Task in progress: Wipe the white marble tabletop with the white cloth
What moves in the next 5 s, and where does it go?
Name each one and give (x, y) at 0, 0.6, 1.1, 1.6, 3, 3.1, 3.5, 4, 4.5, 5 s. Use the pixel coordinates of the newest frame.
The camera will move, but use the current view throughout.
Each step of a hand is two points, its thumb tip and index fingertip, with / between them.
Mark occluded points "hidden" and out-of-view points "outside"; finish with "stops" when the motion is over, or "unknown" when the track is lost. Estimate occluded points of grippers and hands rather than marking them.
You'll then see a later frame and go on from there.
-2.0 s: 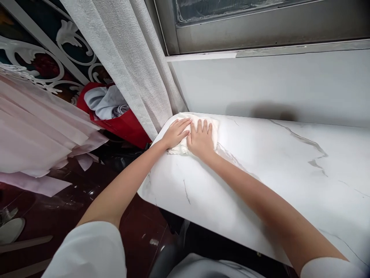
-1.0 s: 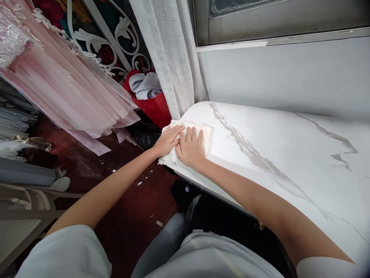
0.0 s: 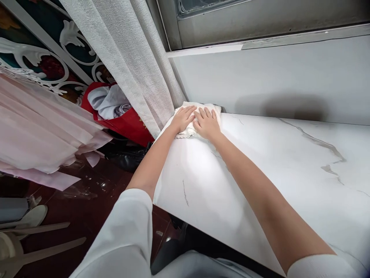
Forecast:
white cloth: (197, 120) (205, 129) (203, 162) (214, 205) (259, 127) (263, 129) (268, 144) (280, 205) outside (321, 197)
left hand: (194, 115)/(197, 109) (201, 126)/(205, 116) (197, 157)/(201, 143) (213, 200)/(218, 175) (261, 121)/(263, 111) (263, 123)/(265, 113) (271, 140)/(272, 128) (279, 197)/(280, 173) (341, 266)/(343, 225) (334, 189)/(328, 164)
right hand: (195, 121)/(195, 112) (202, 134)/(203, 122) (199, 170)/(199, 151) (219, 215)/(212, 191) (268, 119)/(266, 109) (271, 121)/(269, 111) (279, 139)/(276, 126) (285, 197)/(280, 170) (344, 264)/outside (340, 187)/(325, 161)

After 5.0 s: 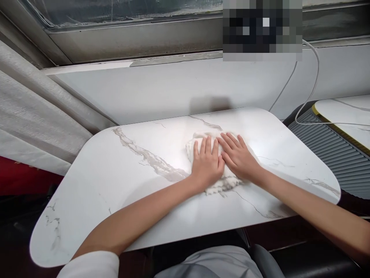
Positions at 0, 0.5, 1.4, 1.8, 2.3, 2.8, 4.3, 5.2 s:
white cloth: (219, 163) (215, 124) (239, 138) (256, 167) (300, 194) (286, 158) (285, 154) (255, 173)
left hand: (220, 155)/(216, 140) (215, 116)/(213, 109) (244, 132)/(237, 121) (265, 162)/(254, 145) (311, 193)/(294, 165) (299, 153)/(285, 136) (290, 151)/(280, 135) (258, 166)/(253, 151)
right hand: (222, 152)/(215, 139) (218, 115)/(213, 109) (246, 129)/(237, 120) (264, 159)/(254, 144) (307, 184)/(292, 162) (296, 147)/(281, 134) (290, 146)/(279, 133) (260, 162)/(250, 147)

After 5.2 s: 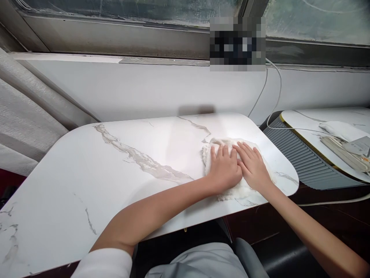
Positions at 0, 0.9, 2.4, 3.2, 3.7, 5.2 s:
white cloth: (235, 168) (213, 125) (199, 190) (172, 153) (164, 128) (127, 197)
left hand: (237, 162)/(234, 149) (211, 118)/(212, 113) (197, 189)/(197, 167) (168, 149)/(169, 138) (157, 124)/(163, 117) (120, 198)/(125, 177)
right hand: (239, 159)/(231, 146) (216, 118)/(211, 112) (199, 185)/(195, 164) (173, 145)/(169, 136) (164, 123)/(162, 117) (125, 193)/(125, 171)

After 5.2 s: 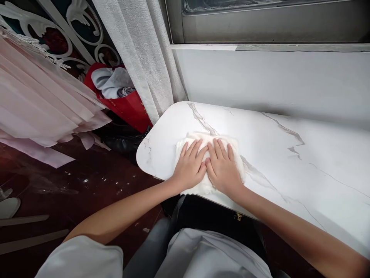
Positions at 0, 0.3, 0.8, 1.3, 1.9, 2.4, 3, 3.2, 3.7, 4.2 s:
white cloth: (207, 163) (189, 171) (185, 140) (194, 112) (187, 110) (178, 127) (161, 156) (161, 154) (177, 125) (193, 110)
left hand: (203, 161)/(208, 147) (186, 169)/(191, 154) (178, 138)/(184, 129) (190, 108)/(196, 103) (183, 106)/(188, 102) (175, 126)/(180, 119) (154, 155)/(160, 144) (156, 151)/(161, 140) (173, 123)/(177, 116) (190, 105)/(193, 101)
right hand: (208, 159)/(208, 143) (190, 168)/(189, 150) (184, 137)/(183, 125) (194, 108)/(196, 102) (186, 106)/(189, 100) (177, 126)/(181, 116) (155, 156)/(160, 140) (157, 152)/(161, 137) (177, 122)/(178, 113) (194, 106)/(194, 99)

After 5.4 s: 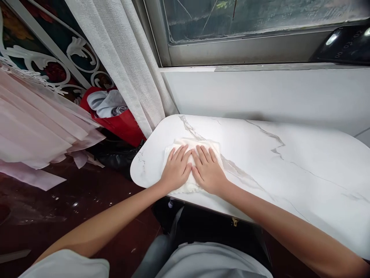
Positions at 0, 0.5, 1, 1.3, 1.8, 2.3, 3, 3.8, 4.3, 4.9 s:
white cloth: (193, 165) (206, 179) (217, 135) (226, 126) (236, 133) (240, 171) (265, 188) (258, 130) (276, 135) (295, 178)
left hand: (188, 162)/(192, 151) (206, 178)/(209, 161) (216, 130)/(218, 124) (225, 122)/(227, 116) (236, 130)/(237, 123) (238, 168)/(239, 155) (267, 185)/(267, 167) (261, 124)/(261, 118) (283, 132)/(280, 123) (305, 177)/(300, 158)
right hand: (192, 167)/(191, 150) (210, 179)/(204, 163) (220, 128)/(217, 122) (230, 120)/(227, 114) (241, 128)/(239, 121) (242, 166)/(239, 151) (270, 181)/(265, 163) (266, 123)/(260, 116) (286, 129)/(280, 121) (304, 172)/(296, 155)

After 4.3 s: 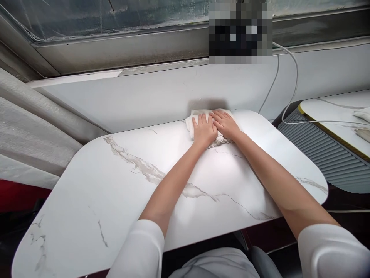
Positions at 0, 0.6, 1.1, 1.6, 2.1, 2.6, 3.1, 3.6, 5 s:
white cloth: (210, 128) (229, 167) (275, 195) (272, 160) (245, 126) (241, 121) (256, 132) (281, 163) (225, 135)
left hand: (213, 124)/(210, 116) (235, 165)/(228, 147) (287, 198)/(271, 170) (282, 159)/(268, 142) (248, 121)/(243, 112) (245, 115)/(240, 108) (263, 130)/(254, 120) (289, 164)/(277, 145) (225, 124)/(223, 121)
right hand: (215, 121)/(210, 114) (233, 159)/(226, 144) (281, 188)/(269, 165) (279, 152)/(264, 139) (248, 117)/(241, 111) (244, 112)/(238, 107) (261, 126)/(253, 118) (286, 157)/(273, 143) (227, 127)/(221, 119)

